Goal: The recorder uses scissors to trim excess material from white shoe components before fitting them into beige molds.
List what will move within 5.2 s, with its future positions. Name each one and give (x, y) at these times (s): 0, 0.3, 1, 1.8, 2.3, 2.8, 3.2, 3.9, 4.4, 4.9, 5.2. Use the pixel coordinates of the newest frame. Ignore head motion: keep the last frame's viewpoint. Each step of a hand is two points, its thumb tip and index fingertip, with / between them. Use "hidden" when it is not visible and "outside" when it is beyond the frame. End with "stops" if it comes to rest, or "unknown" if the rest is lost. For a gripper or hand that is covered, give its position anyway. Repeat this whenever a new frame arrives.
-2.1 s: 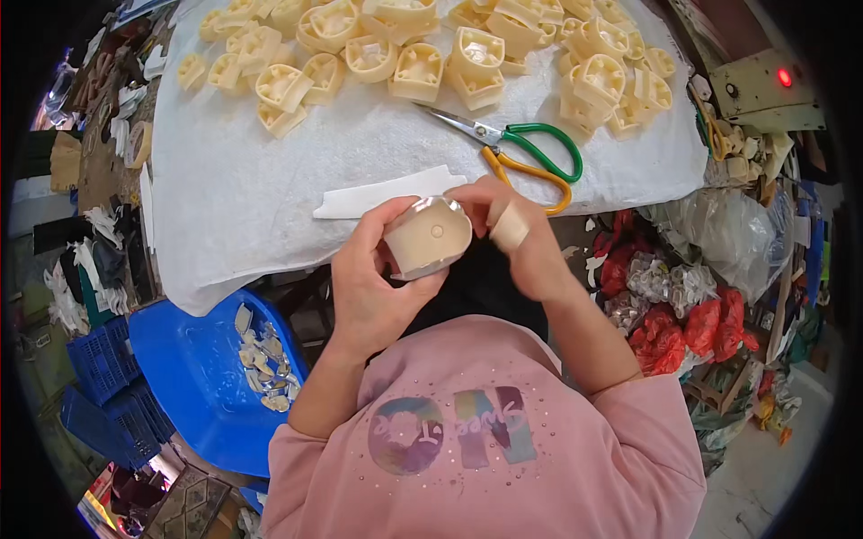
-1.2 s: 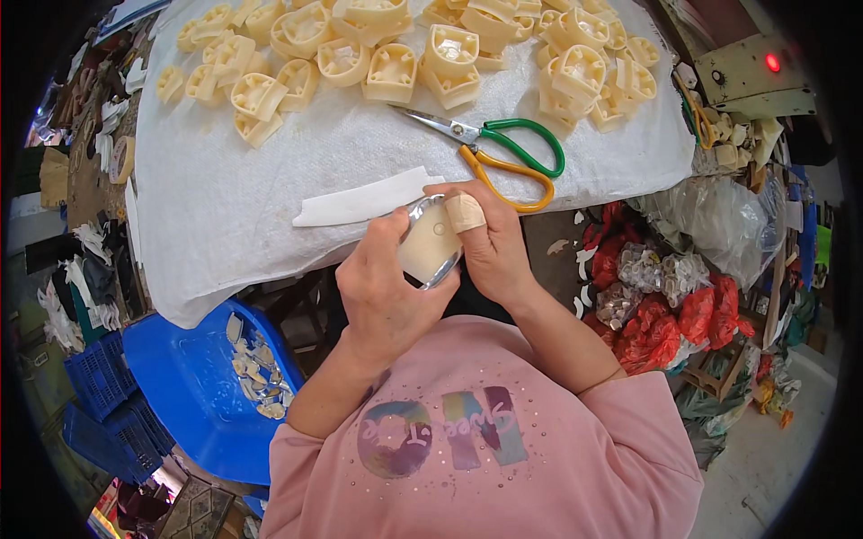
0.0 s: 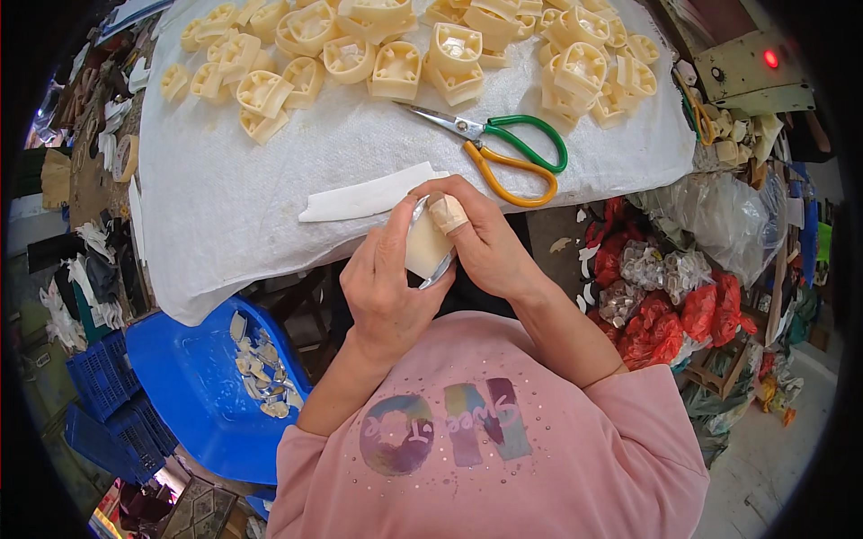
beige heel block with silver wrap: (427, 243) (415, 226) (449, 239) (446, 257) (271, 225) (277, 231) (317, 258) (378, 247) (384, 245) (454, 203) (496, 189)
green and yellow scissors: (488, 141) (488, 141) (488, 141) (488, 141) (482, 137) (486, 140) (453, 280) (487, 287) (484, 288) (608, 209) (658, 182)
left hand: (439, 254)/(413, 198) (430, 241)/(389, 186) (425, 268)/(418, 259) (429, 273)/(437, 270) (286, 244)/(286, 228) (279, 259)/(270, 237) (335, 287)/(307, 269) (389, 273)/(387, 260) (395, 268)/(390, 261) (446, 233)/(455, 215) (476, 211)/(496, 194)
right hand: (436, 209)/(414, 198) (456, 213)/(423, 177) (454, 201)/(431, 197) (430, 214)/(408, 227) (531, 171)/(512, 131) (525, 182)/(510, 124) (461, 330)/(442, 260) (492, 329)/(462, 291) (484, 330)/(466, 305) (611, 257)/(600, 188) (630, 195)/(635, 141)

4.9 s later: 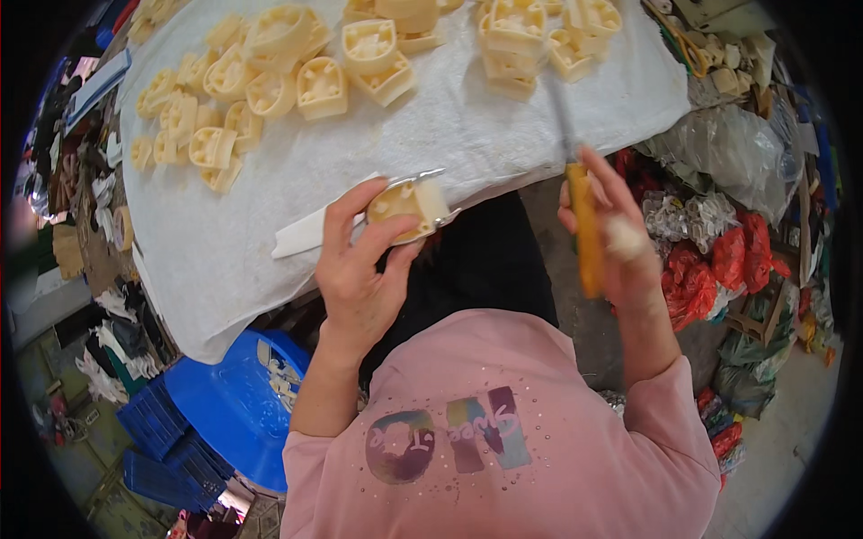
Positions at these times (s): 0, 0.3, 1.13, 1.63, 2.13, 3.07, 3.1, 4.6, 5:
beige heel block with silver wrap: (409, 208) (460, 177) (452, 176) (453, 171) (451, 172) (319, 304) (312, 312) hidden hidden
green and yellow scissors: (576, 182) (629, 136) (578, 118) (609, 164) (617, 109) (499, 129) (489, 128) (408, 155) (408, 155)
left hand: (410, 239)/(409, 222) (445, 205)/(459, 184) (436, 203)/(450, 181) (434, 202)/(447, 179) (445, 206)/(442, 185) (324, 328)/(306, 327) (316, 334)/(299, 337) (286, 419)/(282, 420) (249, 324)/(241, 318)
right hand: (595, 235)/(574, 152) (605, 156)/(599, 88) (548, 122)/(543, 79) (571, 173)/(570, 122) (568, 136)/(578, 80) (499, 143)/(498, 96) (498, 146)/(498, 95) (356, 232)/(338, 220) (351, 235)/(348, 225)

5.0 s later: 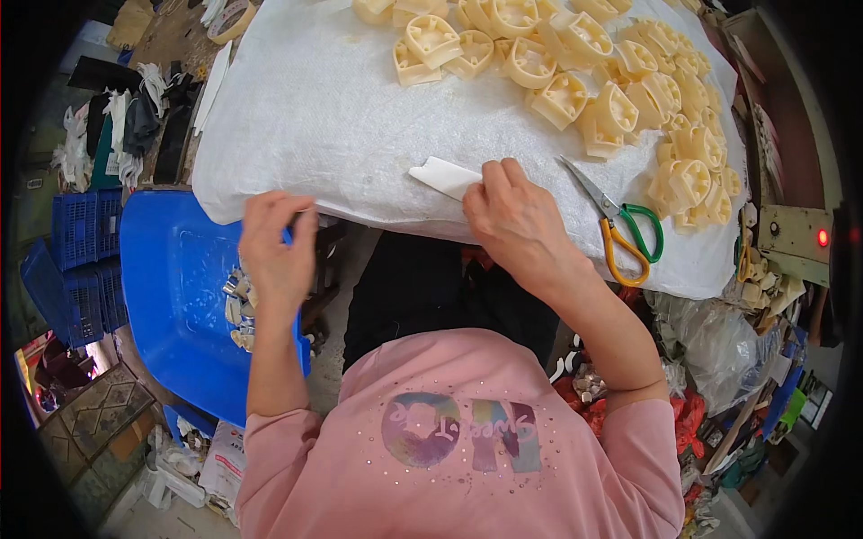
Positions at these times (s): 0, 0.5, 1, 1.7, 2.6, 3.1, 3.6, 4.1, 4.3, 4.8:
white strip with silver face: (452, 178) (460, 178) (460, 172) (453, 175) (506, 186) (468, 157) (470, 170) (463, 178) (463, 178) (478, 169)
beige plastic heel block: (614, 110) (614, 110) (614, 110) (614, 110) (614, 110) (614, 110) (629, 112) (641, 125) (646, 131) (659, 147)
left hand: (306, 212)/(305, 201) (422, 214)/(429, 203) (444, 216)/(460, 198) (448, 215)/(469, 194) (469, 197)/(471, 176) (446, 146)/(481, 127) (437, 152)/(482, 136) (434, 163)/(479, 157) (436, 164)/(482, 161) (455, 163)/(490, 148)
right hand: (483, 215)/(488, 206) (502, 204)/(494, 194) (497, 201)/(491, 196) (494, 194)/(495, 183) (601, 222)/(624, 208) (628, 118)/(646, 97) (614, 127)/(628, 114) (637, 117)/(625, 69) (610, 134)/(596, 100) (681, 168)/(685, 139)

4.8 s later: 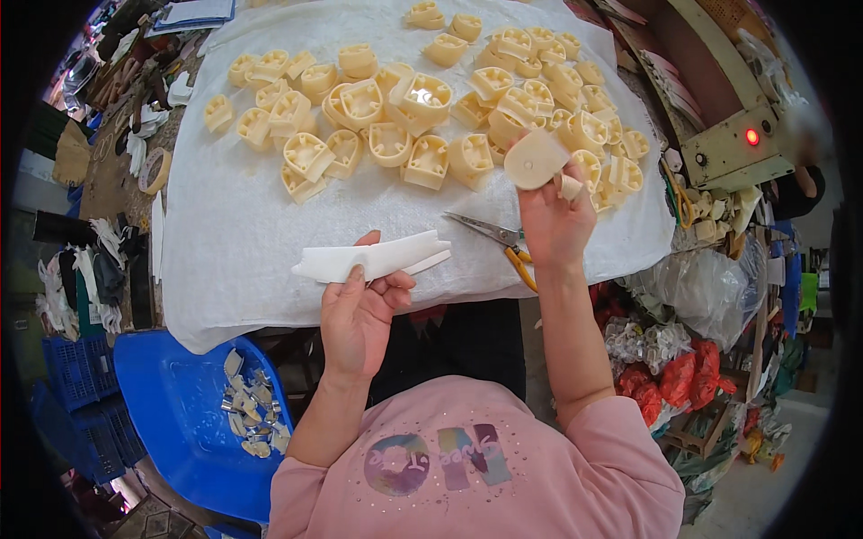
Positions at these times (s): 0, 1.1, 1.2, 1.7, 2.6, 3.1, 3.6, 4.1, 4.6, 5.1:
white strip with silver face: (371, 259) (373, 287) (365, 299) (364, 304) (400, 307) (414, 305) (414, 315) (416, 308) (424, 312) (436, 327)
beige plastic heel block: (535, 159) (443, 323) (440, 323) (433, 315) (428, 305) (434, 299) (434, 323) (436, 317) (447, 324) (456, 340)
left hand: (350, 262)/(379, 234) (373, 289)/(410, 259) (369, 299)/(408, 265) (370, 306)/(406, 267) (386, 308)/(403, 296) (411, 313)/(408, 287) (411, 321)/(443, 303) (414, 311)/(439, 294) (424, 330)/(416, 313) (444, 323)/(428, 324)
right hand: (561, 169)/(559, 138) (446, 317)/(459, 300) (445, 312)/(448, 310) (442, 309)/(442, 299) (456, 324)/(432, 315) (448, 322)/(432, 310) (445, 337)/(432, 324) (449, 330)/(434, 322) (452, 328)/(438, 312) (461, 341)/(441, 327)

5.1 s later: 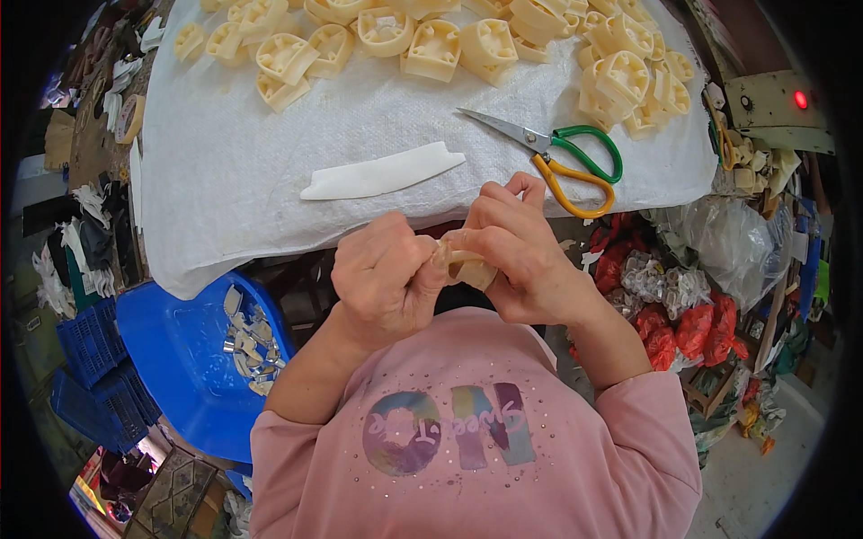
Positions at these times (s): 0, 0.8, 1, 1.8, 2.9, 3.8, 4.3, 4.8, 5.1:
white strip with silver face: (444, 251) (426, 170) (459, 187) (473, 242) (458, 208) (481, 222) (479, 252) (442, 205) (433, 208)
beige plastic heel block: (469, 267) (385, 209) (415, 227) (443, 236) (449, 241) (456, 241) (446, 236) (445, 245) (439, 244)
left hand: (454, 245)/(434, 247) (389, 236)/(377, 235) (408, 248)/(402, 252) (437, 269)/(438, 269) (435, 230)/(418, 223) (447, 229)/(437, 221) (451, 263)/(444, 266) (411, 237)/(433, 170) (413, 230)/(428, 181)
right hand: (476, 268)/(451, 251) (476, 270)/(475, 216) (506, 238)/(502, 196) (482, 247)/(461, 221) (461, 230)/(462, 206) (507, 181)/(484, 185) (477, 250)/(439, 186) (451, 269)/(457, 175) (443, 270)/(447, 181)

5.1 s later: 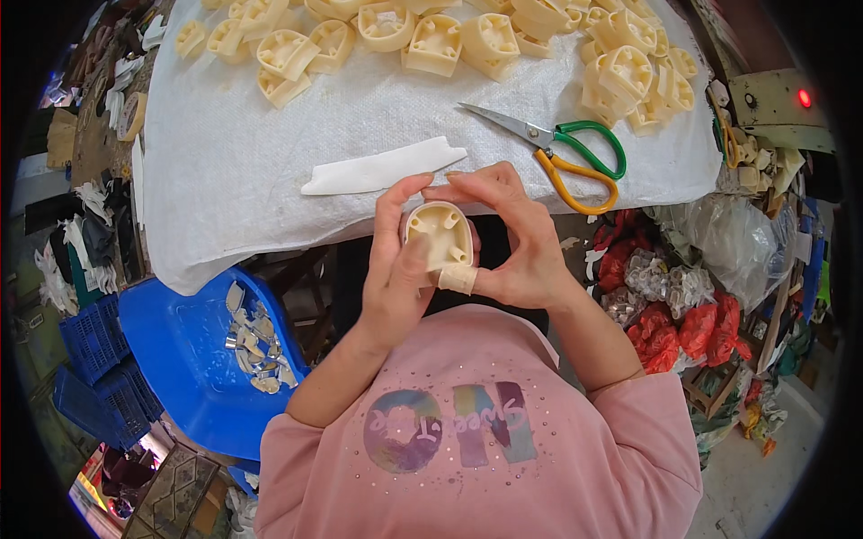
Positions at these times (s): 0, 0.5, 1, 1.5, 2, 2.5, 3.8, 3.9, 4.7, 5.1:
white strip with silver face: (434, 203) (429, 213) (435, 234) (428, 202) (431, 204) (418, 176) (462, 200) (461, 197) (453, 170) (476, 209)
beige plastic heel block: (440, 240) (437, 247) (458, 265) (433, 238) (436, 242) (426, 220) (462, 240) (461, 238) (448, 209) (464, 217)
left hand: (413, 225)/(430, 176) (415, 221)/(433, 179) (392, 210)/(432, 166) (399, 197)/(412, 165) (389, 198)/(420, 191) (346, 210)/(405, 152) (471, 249)/(444, 198) (472, 246)/(444, 196) (459, 210)/(417, 176) (474, 240)/(460, 213)
right hand: (444, 266)/(448, 176) (443, 276)/(438, 190) (442, 213)/(431, 226) (444, 234)/(425, 181) (448, 239)/(431, 190) (499, 189)/(447, 160) (485, 195)/(460, 200) (485, 196)/(458, 199) (447, 217)/(455, 152) (487, 219)/(460, 162)

